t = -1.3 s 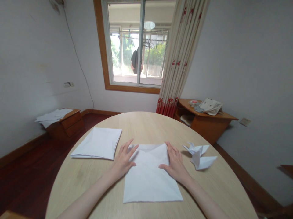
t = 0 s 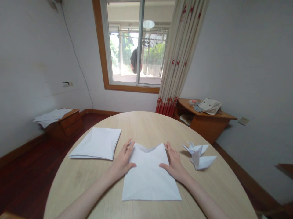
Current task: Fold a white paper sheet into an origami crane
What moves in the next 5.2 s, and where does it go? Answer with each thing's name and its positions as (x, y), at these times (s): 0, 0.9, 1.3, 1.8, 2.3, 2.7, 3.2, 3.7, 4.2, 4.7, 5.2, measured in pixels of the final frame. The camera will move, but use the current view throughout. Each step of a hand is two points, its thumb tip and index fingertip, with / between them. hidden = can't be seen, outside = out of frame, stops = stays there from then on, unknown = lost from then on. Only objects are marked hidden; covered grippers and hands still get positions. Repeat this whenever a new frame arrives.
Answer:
left hand: (133, 163)/(134, 141) (127, 153)/(129, 139) (134, 158)/(130, 140) (136, 164)/(141, 156) (140, 168)/(143, 165) (140, 171)/(144, 168) (141, 171)/(145, 162) (142, 170)/(143, 158) (143, 172)/(143, 157) (140, 184)/(143, 157) (138, 185)/(144, 158)
right hand: (161, 162)/(169, 141) (169, 155)/(173, 140) (169, 158)/(164, 147) (167, 163)/(161, 153) (159, 165)/(154, 163) (153, 170)/(148, 164) (152, 173)/(144, 162) (149, 172)/(146, 159) (150, 173)/(150, 158) (152, 173)/(153, 156) (151, 181)/(148, 159)

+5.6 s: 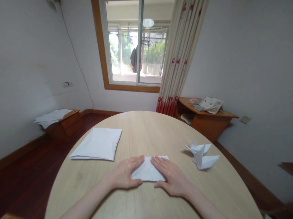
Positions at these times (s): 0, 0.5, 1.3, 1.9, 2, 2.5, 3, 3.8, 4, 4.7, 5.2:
white paper sheet: (148, 168) (148, 169) (148, 169) (148, 168) (147, 167) (147, 170) (149, 171) (150, 172) (150, 172) (150, 173) (151, 176)
left hand: (139, 183)/(145, 158) (139, 184)/(144, 158) (138, 174)/(145, 163) (134, 160)/(141, 152) (134, 158)/(140, 151) (131, 155)/(137, 147) (134, 160)/(137, 152) (133, 163)/(137, 146) (134, 164)/(135, 144) (134, 165)/(138, 147) (133, 161)/(140, 146)
right hand: (154, 187)/(150, 160) (154, 186)/(152, 159) (158, 173)/(152, 159) (165, 162)/(162, 150) (164, 162)/(162, 149) (160, 164)/(159, 148) (162, 166)/(160, 150) (164, 164)/(162, 145) (164, 164)/(163, 145) (164, 164)/(159, 148) (168, 162)/(156, 152)

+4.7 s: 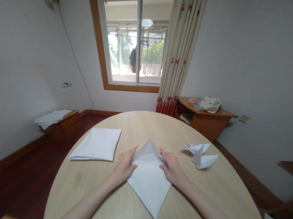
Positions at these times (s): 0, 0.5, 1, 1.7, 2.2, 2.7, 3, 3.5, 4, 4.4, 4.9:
white paper sheet: (150, 173) (150, 176) (150, 177) (149, 180) (148, 178) (148, 175) stops
left hand: (133, 165)/(137, 147) (132, 161)/(139, 146) (139, 165)/(144, 156) (142, 168)/(147, 168) (143, 173)/(148, 165) (144, 174)/(147, 161) (144, 174)/(147, 160) (144, 173)/(141, 157) (144, 173)/(136, 156) (146, 187)/(144, 159) (143, 191)/(144, 159)
right hand: (163, 164)/(158, 148) (167, 162)/(155, 152) (167, 170)/(154, 159) (152, 174)/(148, 165) (152, 174)/(147, 163) (152, 171)/(148, 159) (152, 171)/(151, 157) (151, 170)/(157, 155) (152, 169)/(163, 156) (153, 169)/(156, 154) (156, 197)/(150, 159)

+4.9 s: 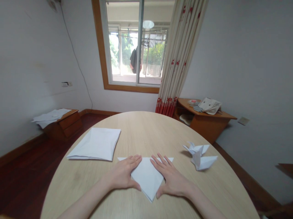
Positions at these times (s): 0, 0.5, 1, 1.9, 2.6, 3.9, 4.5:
left hand: (142, 192)/(143, 159) (142, 184)/(143, 159) (141, 172)/(143, 160) (136, 163)/(137, 158) (134, 158)/(136, 150) (135, 165)/(142, 160) (137, 164)/(143, 162)
right hand: (155, 198)/(150, 160) (154, 196)/(150, 161) (155, 179)/(151, 162) (162, 162)/(159, 162) (164, 161)/(160, 151) (153, 173)/(148, 169) (155, 177)/(150, 163)

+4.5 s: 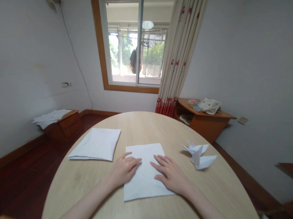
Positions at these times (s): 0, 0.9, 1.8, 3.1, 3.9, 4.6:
white paper sheet: (146, 172) (148, 172) (148, 173) (150, 175) (153, 187) (154, 191)
left hand: (137, 164)/(143, 162) (136, 164)/(137, 147) (136, 165)/(131, 143) (130, 161)/(140, 157) (138, 171)/(144, 171) (144, 186)/(147, 182)
right hand: (154, 176)/(150, 163) (160, 163)/(160, 147) (160, 163)/(164, 144) (165, 161)/(158, 151) (168, 172)/(153, 170) (156, 180)/(151, 182)

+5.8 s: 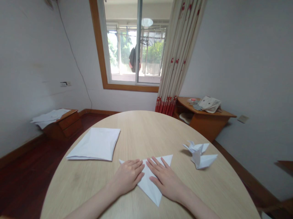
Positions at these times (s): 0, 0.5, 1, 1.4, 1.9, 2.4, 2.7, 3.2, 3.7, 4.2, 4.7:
white paper sheet: (148, 177) (149, 175) (151, 175) (152, 172) stops
left hand: (144, 172)/(146, 167) (144, 173)/(147, 167) (145, 183)/(146, 164) (132, 163)/(138, 157) (130, 160)/(136, 159) (139, 173)/(140, 155) (145, 174)/(147, 163) (148, 178)/(147, 161) (145, 179)/(142, 157) (142, 187)/(143, 156) (141, 174)/(142, 157)
right hand: (150, 177)/(144, 162) (151, 180)/(147, 162) (153, 178)/(149, 161) (157, 171)/(151, 159) (157, 171)/(151, 159) (155, 171)/(150, 159) (154, 172)/(149, 159) (151, 174)/(148, 159) (153, 181)/(152, 158) (157, 190)/(153, 158) (158, 192)/(153, 158)

